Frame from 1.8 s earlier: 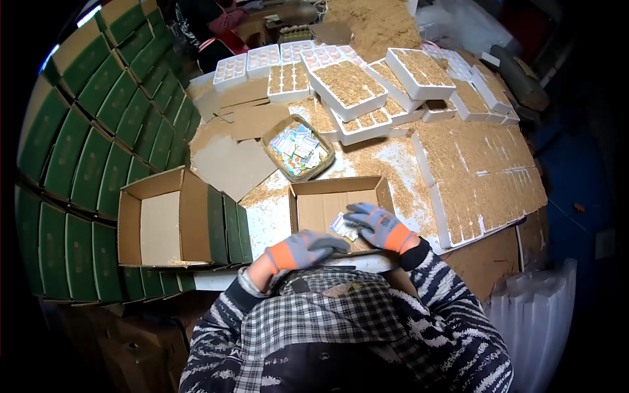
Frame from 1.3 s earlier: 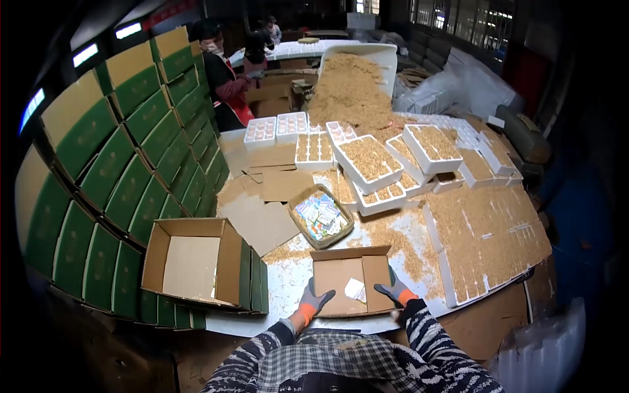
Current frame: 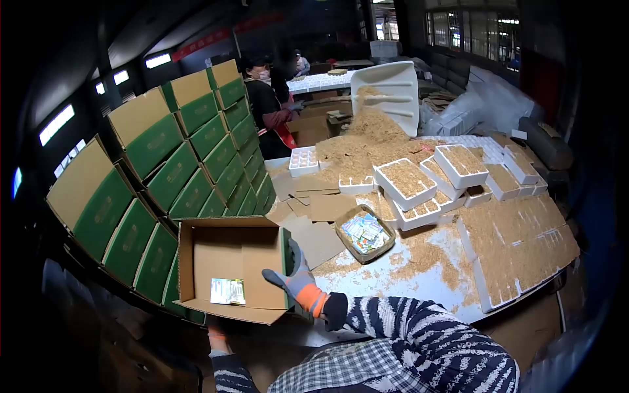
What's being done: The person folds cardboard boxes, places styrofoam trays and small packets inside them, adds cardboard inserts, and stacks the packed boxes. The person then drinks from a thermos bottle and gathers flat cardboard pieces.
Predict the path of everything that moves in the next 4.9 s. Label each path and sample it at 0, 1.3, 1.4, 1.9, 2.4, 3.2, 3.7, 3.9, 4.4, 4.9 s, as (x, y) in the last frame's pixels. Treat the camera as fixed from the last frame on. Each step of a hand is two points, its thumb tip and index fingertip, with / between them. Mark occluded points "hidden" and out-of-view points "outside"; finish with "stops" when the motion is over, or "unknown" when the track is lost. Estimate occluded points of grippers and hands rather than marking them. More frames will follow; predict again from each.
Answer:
open green cardboard box: (236, 269) (230, 273) (229, 275) (231, 281) (229, 275) (234, 274) (232, 272) (230, 272) (239, 264) (275, 223)
stack of green cardboard boxes: (293, 283) (294, 290) (295, 292) (296, 293) (291, 287) (297, 294) (294, 293) (293, 294) (297, 298) (319, 272)
small printed packets: (228, 292) (211, 291) (210, 292) (212, 294) (214, 296) (214, 295) (211, 292) (210, 293) (218, 285) (252, 255)
basket of small packets: (365, 234) (417, 264) (434, 263) (449, 258) stops
grey-brown cardboard insert sheets: (314, 242) (314, 242) (314, 242) (307, 235) (306, 242) (374, 260) (393, 263) (383, 256) stops
left hand: (212, 304)/(217, 294) (216, 300)/(220, 290) (220, 302)/(222, 293) (244, 287)/(239, 282) (256, 258)/(250, 257) (261, 273)/(254, 270) (257, 291)/(250, 284) (257, 312)/(251, 305) (280, 332)/(275, 325) (292, 278)/(301, 271)
right hand: (263, 273)/(291, 241) (424, 289)/(421, 281) (435, 291)/(435, 281) (338, 252)/(330, 239) (285, 264)/(275, 256) (347, 269)/(343, 255) (365, 260)/(365, 248) (340, 245)/(336, 228) (278, 245)/(275, 209) (302, 211)/(310, 193)

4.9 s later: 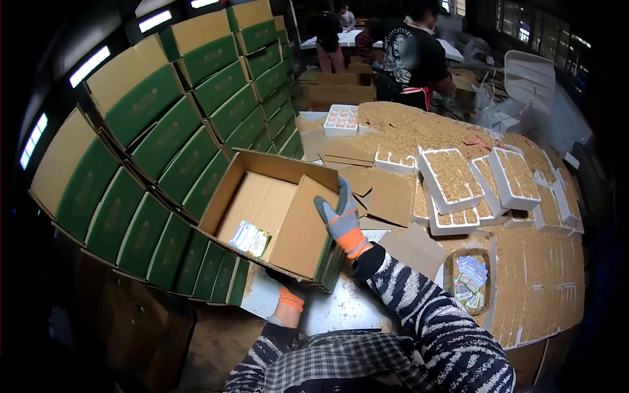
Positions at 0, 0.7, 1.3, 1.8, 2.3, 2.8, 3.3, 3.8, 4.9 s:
open green cardboard box: (275, 216) (288, 140) (251, 159) stops
stack of green cardboard boxes: (324, 267) (301, 193) (280, 204) stops
left hand: (293, 266)/(307, 258) (280, 207)/(298, 206) (260, 383)/(263, 380) outside outside outside outside unknown
right hand: (317, 200)/(332, 177) (326, 131)/(345, 117) (296, 310)/(297, 287) (235, 368)/(226, 363) (196, 384)/(191, 378) unknown

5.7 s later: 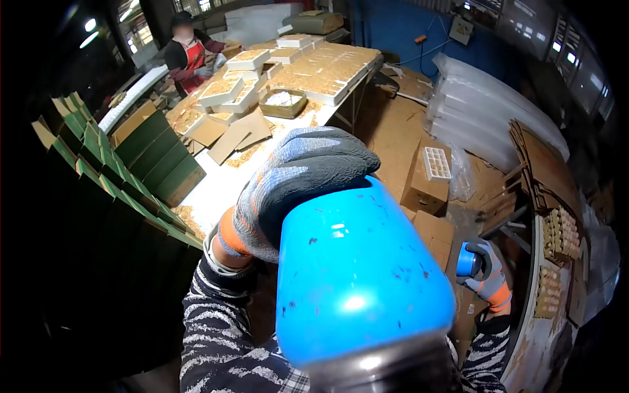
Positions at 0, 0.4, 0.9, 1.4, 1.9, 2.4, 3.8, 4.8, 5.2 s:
blue and black thermos lid: (469, 261) (467, 272) hidden hidden hidden hidden hidden (497, 256) (509, 203)
right hand: (459, 283)/(470, 249) (454, 291)/(462, 260) (445, 292)/(452, 266) (446, 293)/(454, 265) (450, 290)/(456, 263) (450, 291)/(456, 264) (455, 288)/(460, 262) (484, 278)/(492, 242) (494, 240)/(503, 172)

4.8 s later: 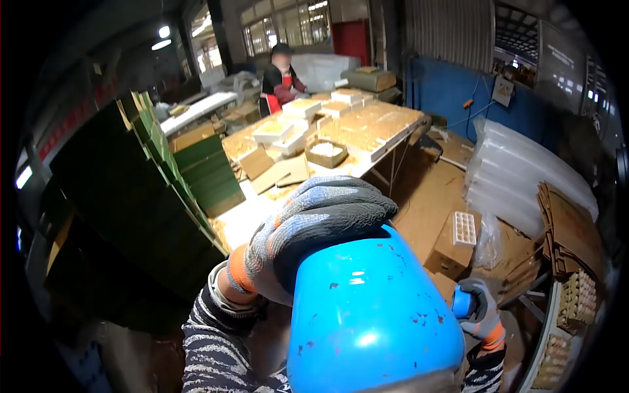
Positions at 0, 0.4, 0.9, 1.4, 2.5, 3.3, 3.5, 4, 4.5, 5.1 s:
blue thermos bottle: hidden (322, 252) (295, 193) (277, 178) (252, 113) (245, 119) (244, 121) hidden hidden hidden
blue and black thermos lid: (464, 303) (436, 230) (293, 155) (280, 154) (257, 103) (243, 110) (240, 112) hidden hidden hidden
right hand: (450, 326)/(464, 290) (426, 267)/(452, 210) (311, 171)/(290, 154) (280, 160)/(282, 157) (257, 108)/(254, 101) (251, 134)/(248, 124) (256, 160)/(248, 149) (258, 202)/(241, 189) (319, 374)/(301, 384) outside

